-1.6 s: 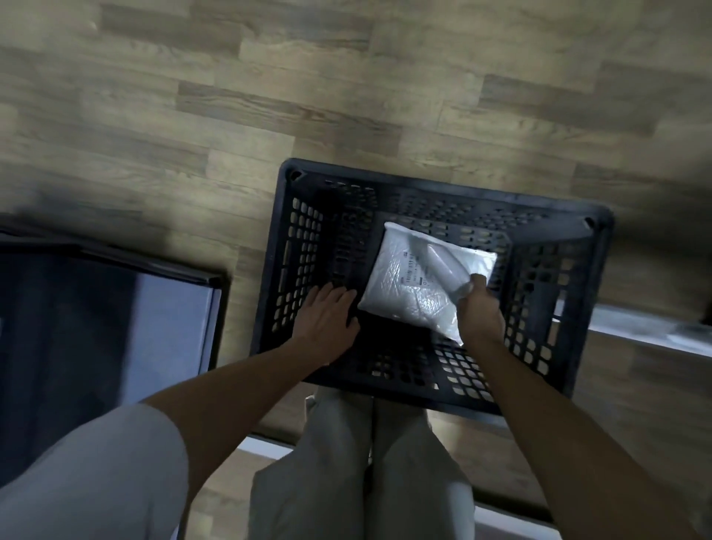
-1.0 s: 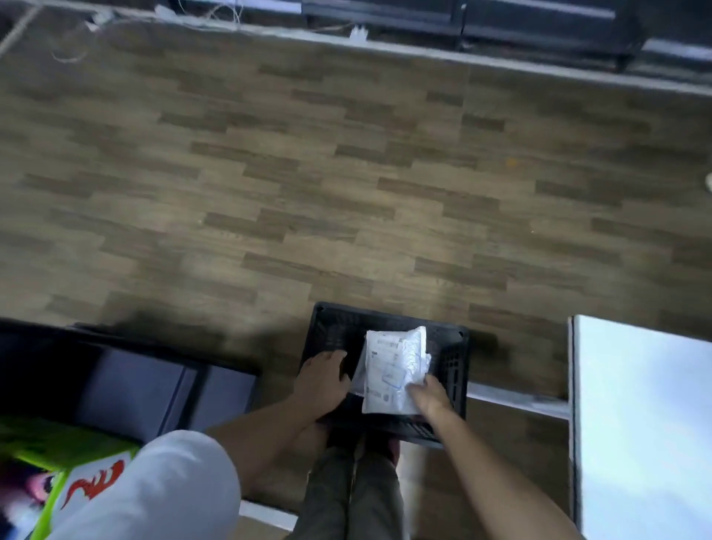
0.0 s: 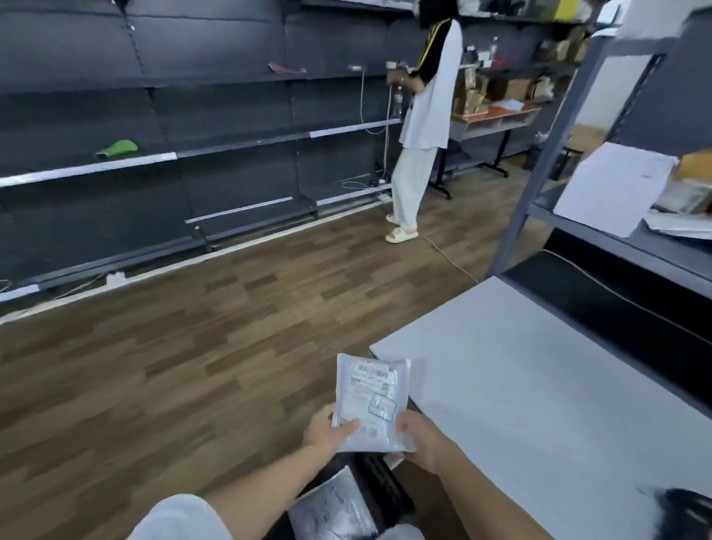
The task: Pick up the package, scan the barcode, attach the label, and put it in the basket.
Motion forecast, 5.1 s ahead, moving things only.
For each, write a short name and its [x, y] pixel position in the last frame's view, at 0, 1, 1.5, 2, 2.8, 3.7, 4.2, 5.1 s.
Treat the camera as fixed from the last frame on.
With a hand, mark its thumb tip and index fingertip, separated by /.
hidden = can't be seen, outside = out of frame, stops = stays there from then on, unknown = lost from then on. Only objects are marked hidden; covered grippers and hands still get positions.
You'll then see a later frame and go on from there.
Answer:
small white plastic mailer: [373, 403] outside outside [707, 418] [705, 412] [709, 423] [711, 438] outside
left hand: [360, 426]/[347, 412] [583, 442]/[570, 425] [598, 455]/[571, 436] [592, 457]/[577, 425] [607, 464]/[592, 426] [593, 458]/[581, 424] [587, 461]/[574, 427] [587, 466]/[576, 432]
right hand: [399, 436]/[388, 431] outside [695, 520]/[707, 536] [687, 505]/[700, 524] [688, 455]/[673, 467] [683, 529]/outside outside unknown

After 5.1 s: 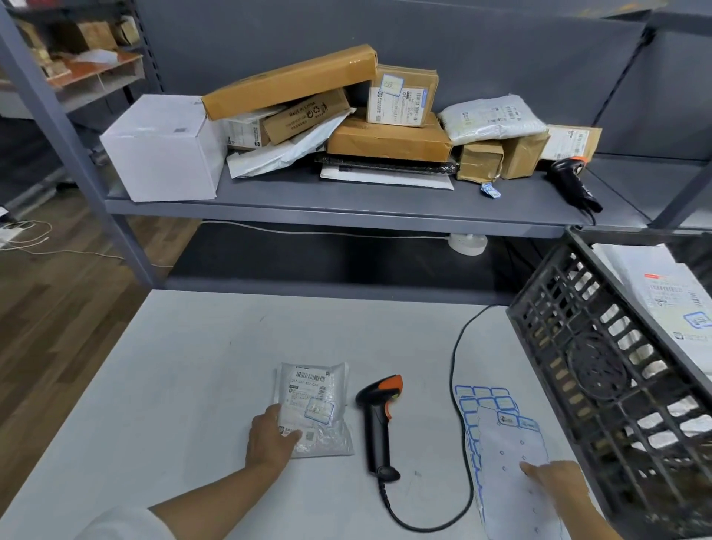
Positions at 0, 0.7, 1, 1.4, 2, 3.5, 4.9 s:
small white plastic mailer: [313, 409] [304, 414] [260, 419] stops
nearly empty label backing sheet: hidden [393, 370] [328, 407] [300, 426] [295, 430] [273, 438] [254, 428]
blue-bordered label sticker: hidden [408, 315] [334, 341] [324, 372] [314, 375] [331, 373] [313, 410]
blue-bordered label sticker: hidden [386, 317] [314, 345] [307, 369] hidden [291, 381] [271, 377]
left hand: [298, 434]/[282, 406] [313, 387]/[288, 371] [312, 357]/[314, 358] [299, 388]/[301, 382] [293, 396]/[299, 388] [271, 399]/[270, 393] [250, 396]/[254, 390]

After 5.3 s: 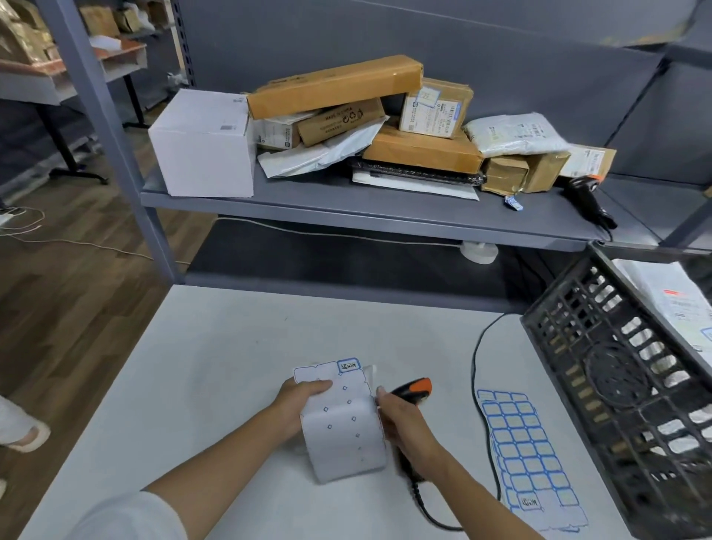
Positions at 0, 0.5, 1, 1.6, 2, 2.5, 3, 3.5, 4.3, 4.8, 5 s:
small white plastic mailer: [369, 381] [357, 409] [368, 423] [382, 468] outside outside outside outside outside outside outside
nearly empty label backing sheet: [339, 421] [472, 440] [523, 465] [522, 451] stops
blue-bordered label sticker: [350, 409] [349, 408] [347, 413] [370, 419] [410, 450] [529, 489] outside outside outside outside outside
blue-bordered label sticker: [348, 365] [447, 392] [533, 415] [531, 415] stops
left hand: [332, 386]/[333, 377] [326, 402]/[296, 389] [325, 429]/[308, 422] [337, 435]/[323, 422] [374, 465]/[356, 447] [479, 493]/[462, 477] outside/[696, 489] outside outside outside [651, 269]/[634, 258]
right hand: [373, 393]/[365, 415] [496, 421]/[500, 429] [544, 461]/[553, 467] [490, 414]/[494, 396] [504, 453]/[501, 426] [660, 502]/[652, 466] outside outside outside outside outside

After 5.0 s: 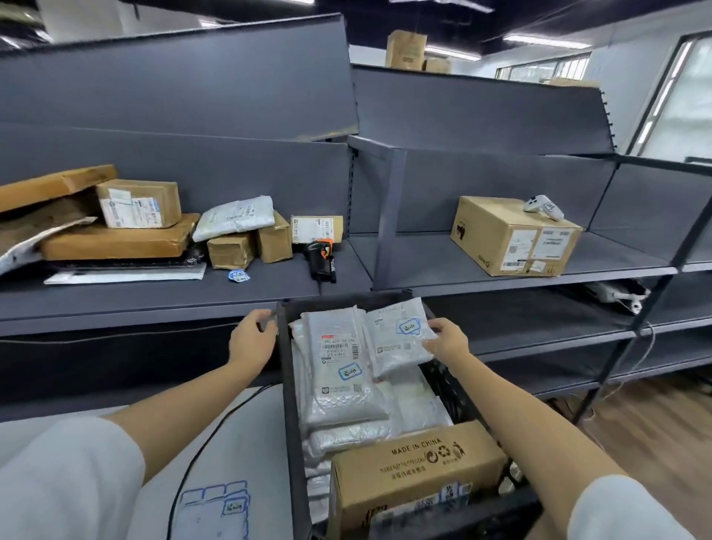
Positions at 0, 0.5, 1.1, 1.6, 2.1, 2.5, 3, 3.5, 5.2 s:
blue-bordered label sticker: [409, 326] [407, 341] [410, 341] [410, 341] hidden hidden hidden hidden hidden
left hand: [270, 320]/[268, 312] [237, 390]/[223, 376] [186, 471]/[168, 453] outside unknown
right hand: [426, 342]/[429, 326] [419, 347]/[419, 336] [257, 365]/[254, 342] outside outside unknown

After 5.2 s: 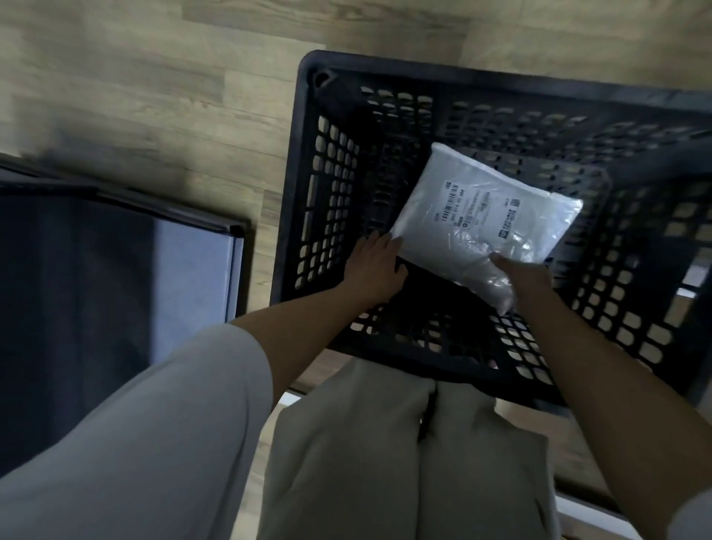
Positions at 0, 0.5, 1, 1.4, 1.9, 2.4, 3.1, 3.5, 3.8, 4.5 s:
large white plastic mailer: [484, 224] [514, 282] hidden hidden hidden hidden hidden hidden hidden hidden
left hand: [403, 263]/[398, 233] [424, 356]/[405, 303] unknown
right hand: [484, 247]/[511, 264] [515, 342]/[551, 321] unknown

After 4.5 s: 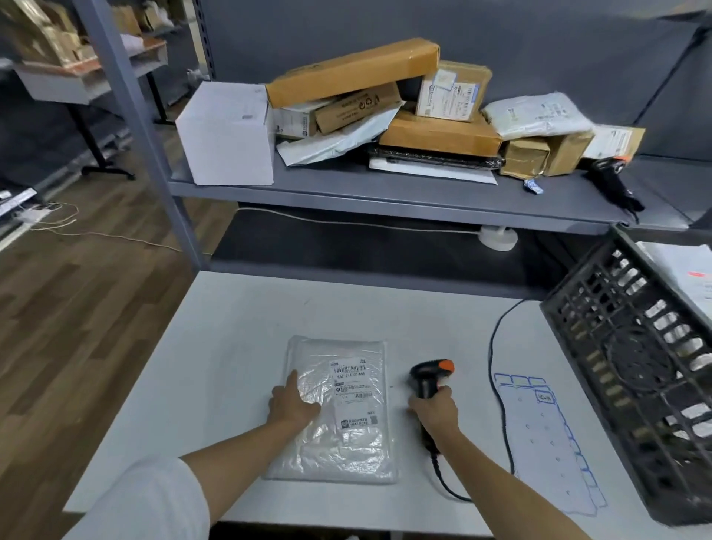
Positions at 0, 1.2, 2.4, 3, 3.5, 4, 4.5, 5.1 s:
black and orange barcode scanner: [429, 399] [405, 386] [444, 400] stops
nearly empty label backing sheet: [545, 448] [545, 448] [545, 448] [582, 444] [588, 398] [400, 387] [353, 415] [354, 420]
blue-bordered label sticker: [544, 396] [544, 396] [544, 396] [572, 394] [589, 352] [402, 330] [371, 360] [382, 365]
left hand: [318, 405]/[292, 368] [306, 378]/[295, 359] [315, 375]/[303, 354] [328, 372]/[314, 352] [331, 366]/[318, 346] [347, 335]/[352, 350] [345, 387]/[344, 374] [348, 387]/[349, 376]
right hand: [413, 401]/[429, 397] [390, 365]/[390, 382] [554, 435]/[575, 437] [575, 452]/[597, 457] [584, 402]/[595, 405] [402, 382]/[408, 383] [377, 378]/[385, 356] [377, 371]/[377, 362]

